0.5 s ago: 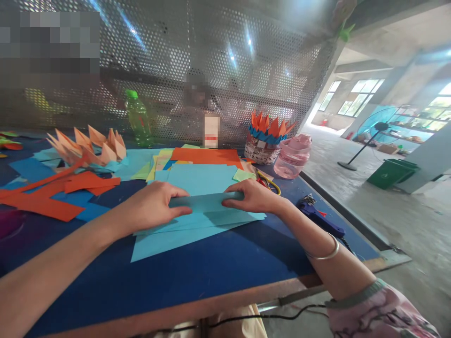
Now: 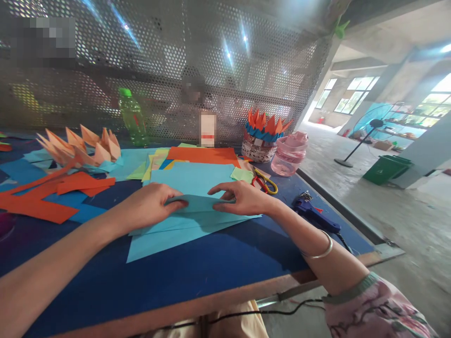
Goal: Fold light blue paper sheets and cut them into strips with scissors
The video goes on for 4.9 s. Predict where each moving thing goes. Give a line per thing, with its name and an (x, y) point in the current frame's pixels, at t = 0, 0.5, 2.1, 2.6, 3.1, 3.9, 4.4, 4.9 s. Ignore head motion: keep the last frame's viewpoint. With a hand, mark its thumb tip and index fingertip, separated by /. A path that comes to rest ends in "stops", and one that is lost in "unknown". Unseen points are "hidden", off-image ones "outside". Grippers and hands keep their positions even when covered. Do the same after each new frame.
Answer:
light blue folded paper sheet: (198, 204) (201, 199) (198, 193) stops
left hand: (187, 203)/(178, 215) (189, 198)/(186, 198) (192, 219)/(217, 212) (192, 219)/(216, 212) (192, 219)/(217, 212) (187, 223)/(210, 214) (167, 224)/(175, 234) (155, 228)/(163, 234)
right hand: (215, 208)/(209, 195) (217, 201)/(220, 201) (225, 208)/(231, 196) (221, 207)/(229, 193) (219, 209)/(228, 191) (233, 212)/(234, 187) (236, 212)/(234, 187) (237, 212)/(234, 188)

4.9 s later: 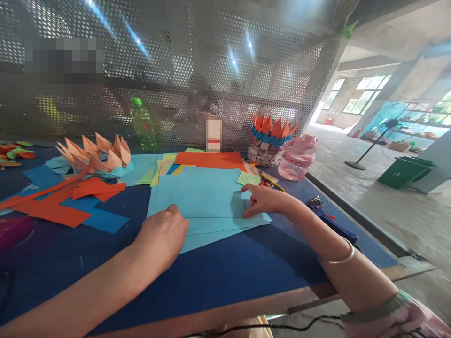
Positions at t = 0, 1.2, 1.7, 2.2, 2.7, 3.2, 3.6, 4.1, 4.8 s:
light blue folded paper sheet: (206, 199) (208, 196) (207, 194) (210, 193) (202, 178) (204, 171) stops
left hand: (163, 233)/(170, 240) (177, 187)/(176, 182) (175, 186)/(169, 179) (184, 191)/(179, 184) (182, 189)/(182, 181) (178, 179)/(177, 175) (175, 177)/(168, 169) (174, 172)/(166, 162) (178, 178)/(174, 167)
right hand: (244, 218)/(241, 193) (236, 197)/(240, 187) (233, 198)/(238, 183) (232, 199)/(238, 181) (233, 185)/(242, 173) (234, 180)/(242, 163) (236, 179)/(244, 162) (237, 177)/(238, 173) (234, 181)/(232, 169)

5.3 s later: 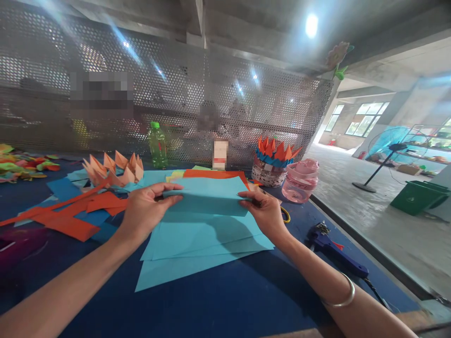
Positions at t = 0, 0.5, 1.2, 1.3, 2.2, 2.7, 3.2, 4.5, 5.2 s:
light blue folded paper sheet: (210, 196) (213, 201) (211, 215) (210, 216) (210, 231) (208, 232) (209, 232) (210, 235) (209, 237)
left hand: (184, 195)/(182, 188) (185, 191)/(180, 193) (196, 206)/(195, 197) (195, 206)/(194, 197) (203, 217)/(206, 211) (204, 214)/(207, 206) (201, 209)/(202, 204) (200, 214)/(197, 215) (198, 212)/(196, 202)
right hand: (241, 202)/(238, 196) (245, 195)/(245, 197) (248, 193)/(250, 198) (248, 193)/(249, 197) (221, 214)/(222, 213) (218, 223)/(225, 210) (226, 219)/(237, 227) (226, 222)/(232, 232) (228, 217)/(230, 222)

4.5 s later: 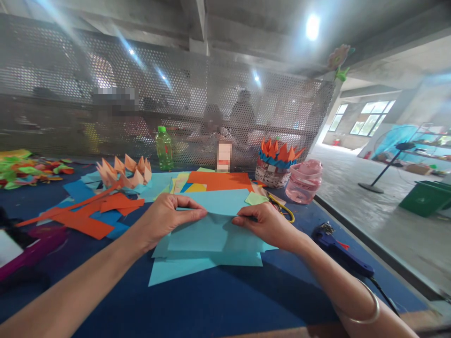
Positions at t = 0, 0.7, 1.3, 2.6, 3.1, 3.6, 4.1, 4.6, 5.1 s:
light blue folded paper sheet: (217, 233) (217, 234) (217, 234) (216, 251) (216, 256) (217, 272) (210, 253) (212, 259) (211, 269)
left hand: (208, 213)/(204, 214) (206, 211)/(203, 201) (203, 209)/(197, 212) (212, 225)/(211, 223) (212, 225)/(211, 232) (216, 232)/(214, 240) (208, 221)/(205, 226) (211, 227)/(209, 234) (212, 229)/(209, 237)
right hand: (232, 221)/(238, 230) (234, 216)/(235, 221) (234, 217)/(235, 221) (230, 228)/(229, 232) (228, 230)/(226, 225) (216, 239)/(221, 241) (225, 233)/(227, 222) (223, 236)/(223, 233) (222, 236)/(226, 243)

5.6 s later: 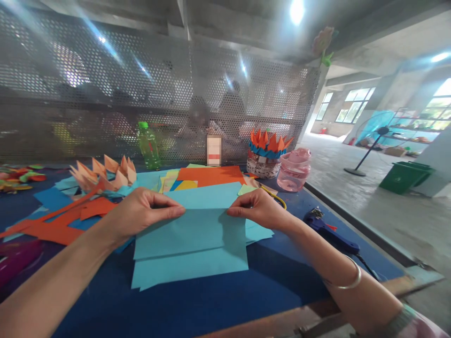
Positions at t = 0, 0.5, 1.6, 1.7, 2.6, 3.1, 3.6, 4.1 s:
light blue folded paper sheet: (194, 240) (191, 239) (203, 204) (206, 199) (204, 194) (209, 193) (205, 211) (204, 213)
left hand: (185, 212)/(185, 214) (181, 209)/(181, 210) (179, 200)/(176, 200) (181, 201)/(174, 206) (178, 198)/(178, 192) (167, 178)/(171, 189) (165, 194)/(178, 197) (189, 213)/(180, 211)
right hand: (227, 212)/(230, 219) (234, 202)/(244, 214) (238, 193)/(234, 189) (239, 192)/(236, 189) (239, 203)/(231, 185) (240, 189)/(237, 188) (236, 194)/(235, 197) (233, 199)/(234, 203)

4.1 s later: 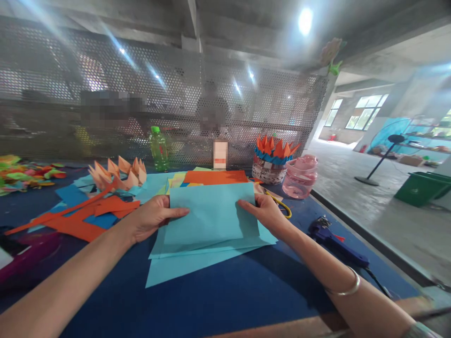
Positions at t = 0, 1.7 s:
light blue folded paper sheet: (210, 215) (213, 206)
left hand: (195, 214)/(187, 212) (189, 200)/(188, 187)
right hand: (238, 203)/(239, 207) (248, 203)/(240, 205)

